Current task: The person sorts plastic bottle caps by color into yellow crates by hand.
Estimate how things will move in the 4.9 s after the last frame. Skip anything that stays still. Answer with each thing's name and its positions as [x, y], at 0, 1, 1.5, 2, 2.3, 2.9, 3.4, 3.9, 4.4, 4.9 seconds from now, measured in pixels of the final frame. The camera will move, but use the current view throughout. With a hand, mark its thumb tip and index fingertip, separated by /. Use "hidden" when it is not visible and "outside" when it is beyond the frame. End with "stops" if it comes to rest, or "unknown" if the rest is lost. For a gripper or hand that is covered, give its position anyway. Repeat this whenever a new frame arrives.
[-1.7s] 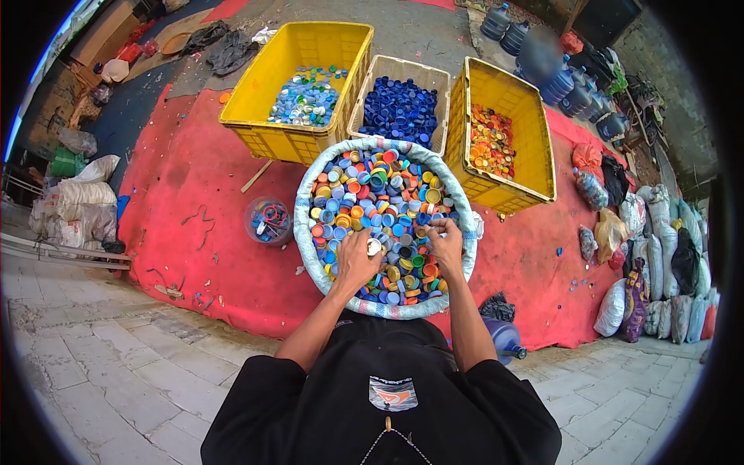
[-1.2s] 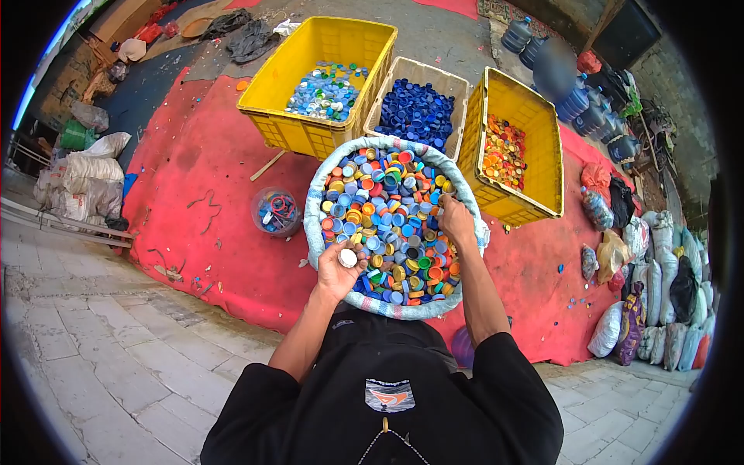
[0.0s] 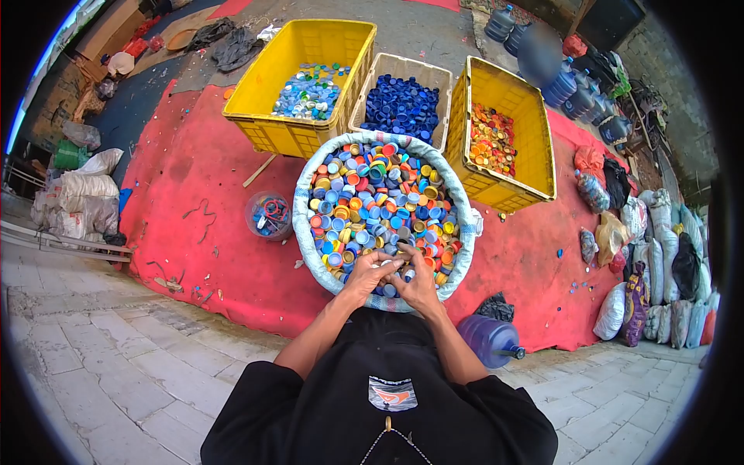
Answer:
white bottle caps: [385, 265] hidden hidden hidden [362, 256] [360, 260] [332, 236] [295, 134] hidden hidden
blue-and-white bottle caps: [408, 273] [433, 271] [414, 271] [413, 275] [414, 273] [408, 265] [381, 244] [330, 144] hidden hidden
left hand: [399, 263]/[397, 261] [338, 236]/[336, 237] [354, 266]/[352, 260] [365, 265]/[357, 252] [360, 237]/[374, 248] [356, 248]/[367, 239] [331, 230]/[333, 218] [287, 122]/[295, 121] [271, 115]/[286, 121] [273, 172]/[280, 169]
right hand: [389, 277]/[402, 245] [442, 250]/[438, 256] [417, 250]/[416, 254] [414, 251]/[415, 258] [418, 251]/[416, 254] [412, 272]/[403, 243] [374, 253]/[375, 226] [329, 153]/[330, 130] [327, 141]/[329, 128] [318, 156]/[322, 141]

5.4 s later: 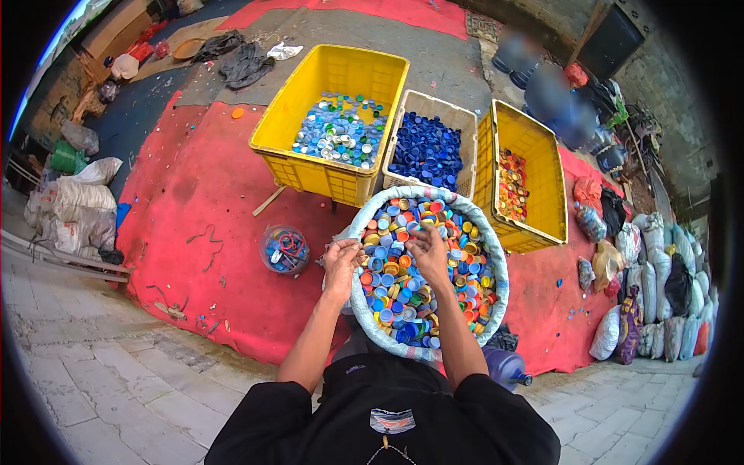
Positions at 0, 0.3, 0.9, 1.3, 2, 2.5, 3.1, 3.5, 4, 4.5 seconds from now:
dark blue bottle caps: hidden hidden hidden hidden [430, 298] [400, 318] hidden hidden hidden hidden
dark blue bottle caps: hidden hidden hidden hidden hidden hidden [489, 316] [480, 332] [474, 329] [475, 328]
left hand: [356, 245]/[354, 242] [374, 259]/[371, 256] [424, 260]/[414, 254] [436, 242]/[420, 237] [433, 303]/[430, 289] [408, 301]/[405, 302] [433, 274]/[423, 271] [432, 251]/[429, 240] [439, 249]/[434, 238] [440, 248]/[432, 236]
right hand: [408, 244]/[420, 223] [446, 290]/[452, 280] [460, 310]/[464, 302] [465, 316]/[469, 308] [474, 283]/[483, 272] [463, 269]/[473, 258] [499, 308]/[491, 303] [490, 322]/[482, 318] [480, 319]/[475, 315] [480, 317]/[475, 315]

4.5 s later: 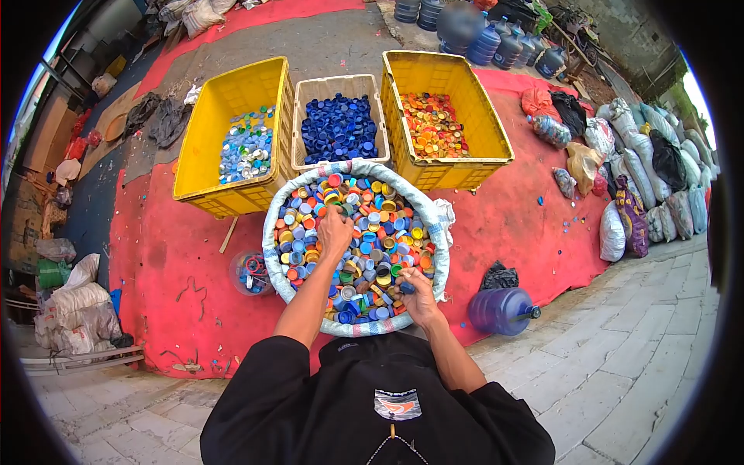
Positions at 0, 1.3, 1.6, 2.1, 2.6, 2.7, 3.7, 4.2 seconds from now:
dark blue bottle caps: hidden hidden hidden hidden [331, 286] [331, 290] [353, 271] [330, 157]
dark blue bottle caps: [407, 287] [391, 288] [388, 292] hidden hidden hidden [391, 264] [364, 164]
left hand: [350, 219]/[338, 211] [336, 232]/[321, 217] [346, 223]/[327, 209] [342, 220]/[334, 221] [326, 267]/[337, 270] [327, 270]/[338, 272] [348, 267]/[355, 257] [313, 149]/[331, 150]
right hand: [407, 274]/[403, 273] [386, 275]/[385, 275] [382, 282]/[381, 280] [393, 276]/[393, 275] [413, 228]/[413, 222] [412, 223]/[411, 220] [407, 271]/[387, 249] [363, 173]/[357, 160]

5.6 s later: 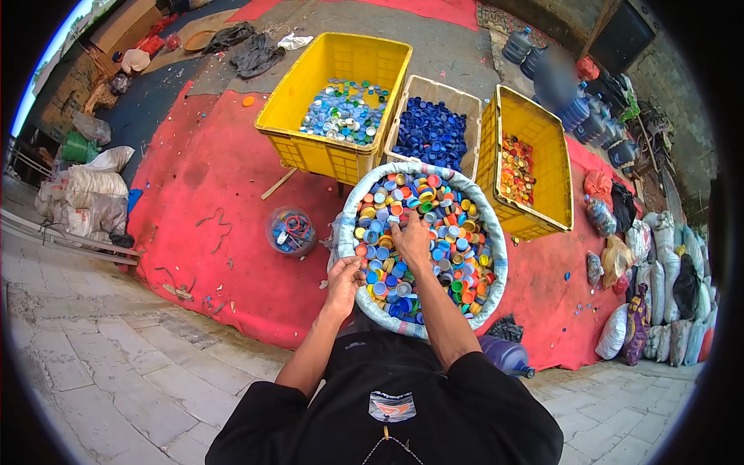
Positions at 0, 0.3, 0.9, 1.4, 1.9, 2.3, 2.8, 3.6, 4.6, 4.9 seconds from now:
light blue bottle caps: hidden hidden [432, 257] [443, 297] [448, 300] hidden hidden [449, 305] [412, 255] [383, 143]
light blue bottle caps: hidden hidden hidden hidden hidden [366, 272] hidden hidden [363, 236] [353, 137]
left hand: [357, 262]/[359, 259] [356, 263]/[358, 262] [386, 239]/[376, 229] [402, 221]/[389, 210] [406, 218]/[403, 217] [363, 251]/[369, 254] [382, 272]/[378, 268] [394, 260]/[382, 246] [359, 233]/[365, 221] [342, 131]/[352, 127]
right hand: [392, 224]/[405, 218] [389, 220]/[408, 216] [442, 257]/[435, 249] [453, 298]/[449, 281] [447, 284]/[448, 281] [419, 267]/[424, 250] [413, 267]/[412, 252] [459, 303]/[449, 286] [412, 273]/[406, 240] [383, 154]/[377, 144]

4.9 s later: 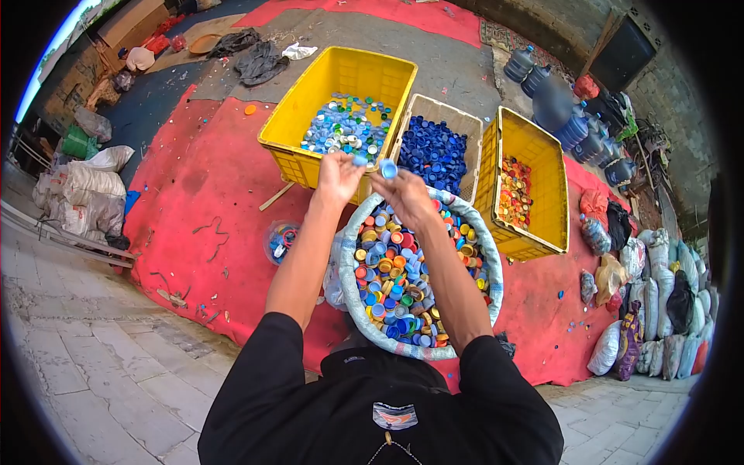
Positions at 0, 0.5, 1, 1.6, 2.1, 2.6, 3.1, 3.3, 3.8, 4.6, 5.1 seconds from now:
left hand: [348, 154]/[357, 150] [361, 230]/[356, 225] [361, 293]/[350, 276] [366, 287]/[360, 266] [383, 281]/[378, 268] [395, 300]/[396, 300] [375, 302]/[374, 307] [373, 302]/[371, 305] [379, 297]/[378, 297] stops
right hand: [388, 182]/[382, 170] [423, 257]/[429, 245] [406, 278]/[409, 259] [406, 277]/[415, 257] [440, 292]/[437, 284] [428, 298]/[428, 298] [400, 285]/[410, 273] [399, 284]/[408, 268] [400, 290]/[407, 270] [408, 289]/[410, 273] [411, 283]/[411, 270]

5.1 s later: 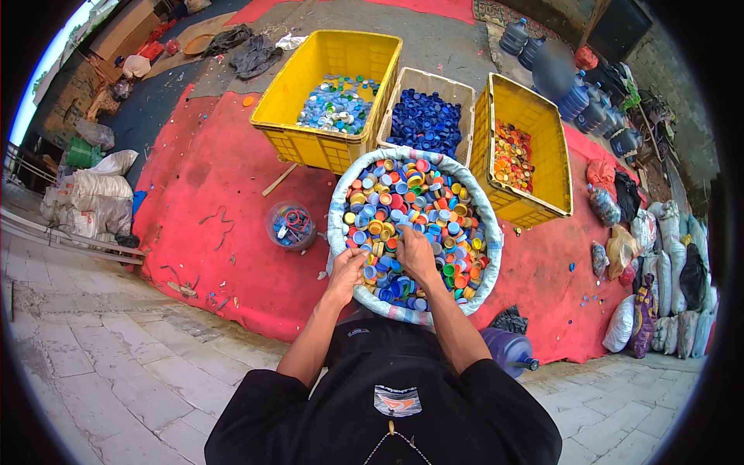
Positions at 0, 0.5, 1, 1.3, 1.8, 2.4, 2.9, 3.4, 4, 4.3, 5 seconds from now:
orange bottle caps: hidden hidden [419, 252] [420, 270] [422, 276] [410, 276] [433, 270] [499, 273] hidden hidden hidden
orange bottle caps: hidden hidden hidden hidden hidden hidden [392, 230] [466, 243] hidden hidden hidden
left hand: [368, 253]/[366, 254] [375, 249]/[373, 251] [377, 233]/[372, 229] [384, 209]/[385, 193] [392, 204]/[389, 195] [379, 199]/[374, 203] [392, 212]/[403, 216] [468, 252]/[476, 233] [501, 161]/[494, 160] [423, 214]/[422, 209] [381, 266]/[379, 262]
right hand: [400, 242]/[399, 228] [398, 245]/[400, 231] [419, 249]/[412, 239] [425, 267]/[417, 257] [425, 277]/[421, 264] [414, 278]/[407, 262] [434, 283]/[438, 255] [496, 284]/[502, 263] [551, 204]/[549, 200] [496, 241]/[501, 230] [448, 244]/[444, 216]

